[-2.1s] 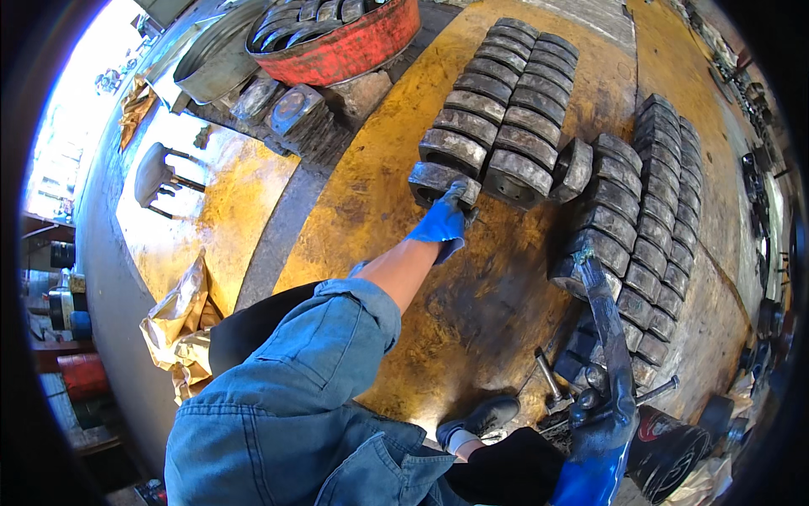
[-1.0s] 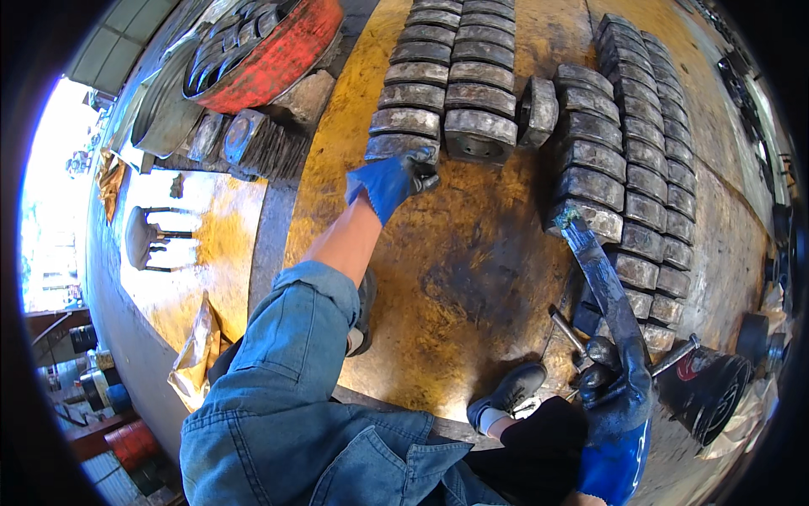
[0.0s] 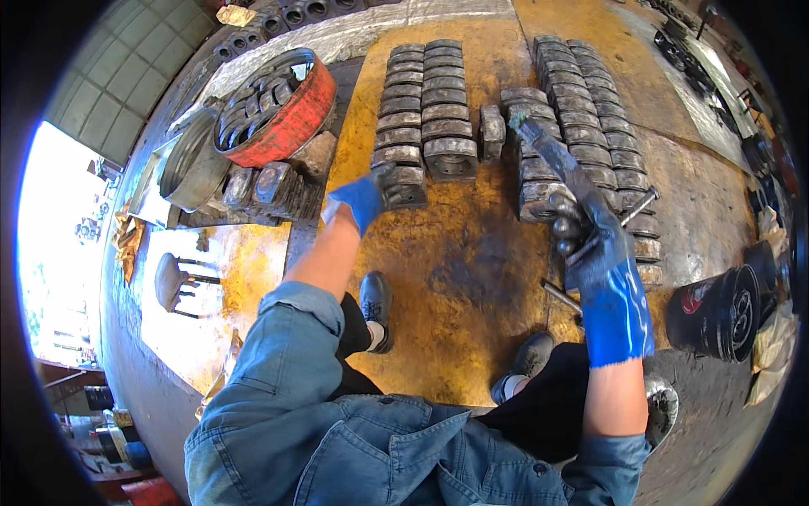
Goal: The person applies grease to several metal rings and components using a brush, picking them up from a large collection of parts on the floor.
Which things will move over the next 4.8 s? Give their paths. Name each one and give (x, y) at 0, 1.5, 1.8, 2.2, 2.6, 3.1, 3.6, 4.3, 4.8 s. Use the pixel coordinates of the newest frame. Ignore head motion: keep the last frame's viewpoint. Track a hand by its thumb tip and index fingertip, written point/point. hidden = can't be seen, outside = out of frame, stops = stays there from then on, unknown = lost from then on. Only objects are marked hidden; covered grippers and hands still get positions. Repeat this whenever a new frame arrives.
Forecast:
flat steel blade tool with cross rod handle: (575, 183) (610, 454) (596, 468) (624, 466) (599, 498) (721, 311) (624, 237) (609, 215) (612, 219)
left hand: (389, 168)/(397, 168) (236, 305)/(239, 309) (243, 303)/(245, 308) (275, 333)/(278, 337) (278, 371)/(283, 375) (259, 281)/(258, 286) (339, 183)/(335, 170) (371, 187)/(393, 182) (371, 183)/(387, 175)
right hand: (591, 192)/(572, 189) (591, 471)/(605, 460) (579, 491)/(588, 480) (612, 493)/(608, 478) outside/(592, 503) (720, 348)/(715, 333) (620, 247)/(623, 221) (606, 246)/(611, 227) (608, 253)/(613, 230)

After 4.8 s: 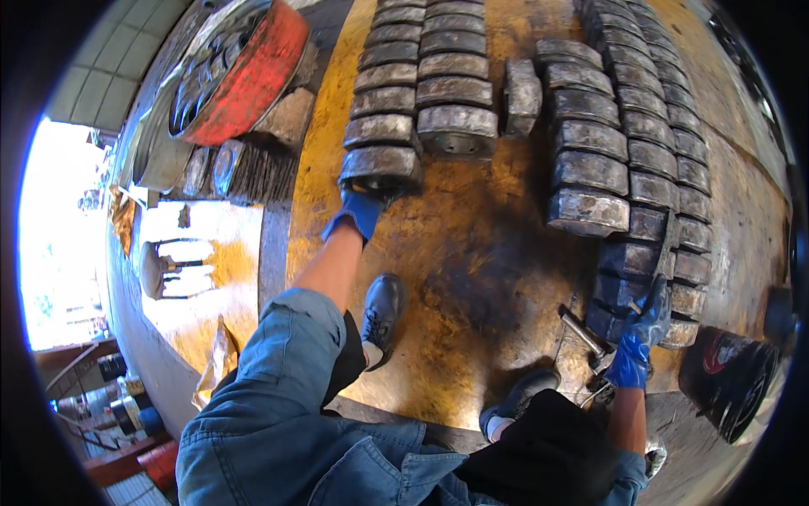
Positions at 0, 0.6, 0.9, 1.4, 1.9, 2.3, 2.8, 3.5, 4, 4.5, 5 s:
flat steel blade tool with cross rod handle: (665, 259) (663, 259) (665, 257) (665, 259) (659, 261) (668, 271) (649, 292) (516, 384) (600, 333) (529, 379) (505, 364)
greasy metal bearing block: (521, 96) (521, 96) (515, 97) (516, 113) (499, 247) (496, 286) (497, 296) (494, 300) (494, 300) (501, 290) (493, 273)
left hand: (349, 161)/(371, 148) (511, 98)/(506, 88) (508, 83)/(504, 80) (499, 101)/(504, 103) (478, 235)/(485, 237) (475, 281)/(485, 281) (461, 287)/(476, 279) (365, 295)/(476, 296) (453, 283)/(460, 271) (492, 315)/(463, 264) (451, 266)/(457, 241)
right hand: (648, 301)/(663, 277) (654, 298)/(667, 278) (654, 301)/(667, 278) (641, 296)/(668, 278) (642, 296)/(662, 276) (653, 287)/(669, 272) (686, 324)/(663, 299) (510, 402)/(506, 391) (591, 371)/(597, 346) (557, 390)/(554, 371) (529, 377)/(523, 364)

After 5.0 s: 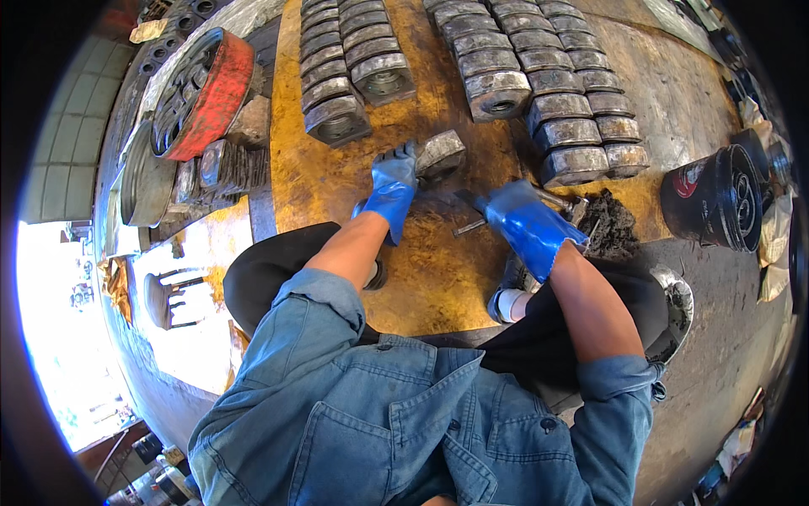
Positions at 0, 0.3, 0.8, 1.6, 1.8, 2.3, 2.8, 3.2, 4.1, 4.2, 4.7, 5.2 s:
flat steel blade tool with cross rod handle: (473, 213) (459, 201) (448, 201) (447, 199) (448, 201) (452, 190) (455, 194) (455, 179) (473, 181) (473, 180) stops
metal-handled hammer: (559, 201) (559, 201) (559, 201) (559, 201) (559, 201) (559, 201) (559, 201) (559, 201) (539, 198) (537, 195) (548, 206) (570, 201)
left hand: (407, 168)/(405, 148) (397, 170)/(393, 153) (423, 206)/(409, 185) (445, 227)/(449, 201) (448, 229)/(455, 198) (451, 215)/(452, 190) (455, 214)/(455, 199) (439, 191)/(443, 178) (449, 191)/(453, 187) (450, 192)/(454, 189) (458, 188)/(461, 187) (457, 187)/(459, 185)
right hand: (497, 213)/(490, 210) (482, 201)/(475, 197) (468, 192)/(466, 188) (460, 182)/(459, 179) (460, 188)/(462, 187) (466, 195)/(472, 194) (467, 201)/(474, 201) (508, 164)/(506, 156) (551, 179)/(535, 184) (553, 178)/(538, 183) (571, 188)/(554, 193) (581, 178)/(570, 182)

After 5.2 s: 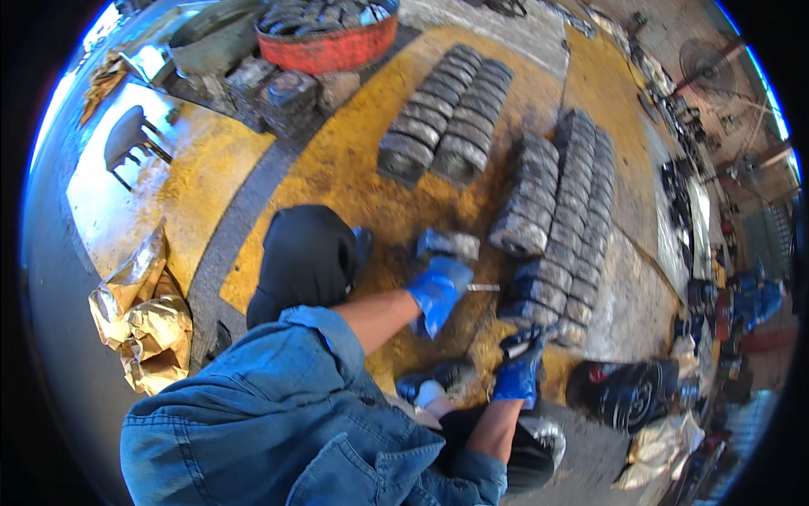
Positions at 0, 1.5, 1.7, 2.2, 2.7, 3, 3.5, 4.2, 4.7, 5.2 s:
flat steel blade tool with cross rod handle: (477, 287) (468, 294) (467, 291) (468, 297) (463, 295) (466, 297) (461, 294) (463, 291) (458, 290) (445, 291)
metal-handled hammer: (522, 340) (497, 313) (481, 312) (475, 316) (477, 319) (472, 318) (482, 320) (488, 327) (464, 312) (462, 312)
left hand: (458, 281)/(458, 281) (451, 289)/(454, 288) (448, 288)/(451, 287) (448, 295)/(451, 293) (448, 292)/(449, 290) (446, 291)/(447, 290) (445, 289)/(448, 287) (443, 287)/(446, 284) (441, 285)/(444, 282) (432, 283)/(435, 281)
right hand: (542, 330)/(534, 328) (471, 314)/(466, 324) (465, 311)/(462, 320) (454, 319)/(457, 327) (460, 321)/(460, 322) (456, 319)/(456, 324) (463, 323)/(469, 321) (468, 318)/(468, 316) (447, 312)/(452, 315) (448, 308)/(446, 313)

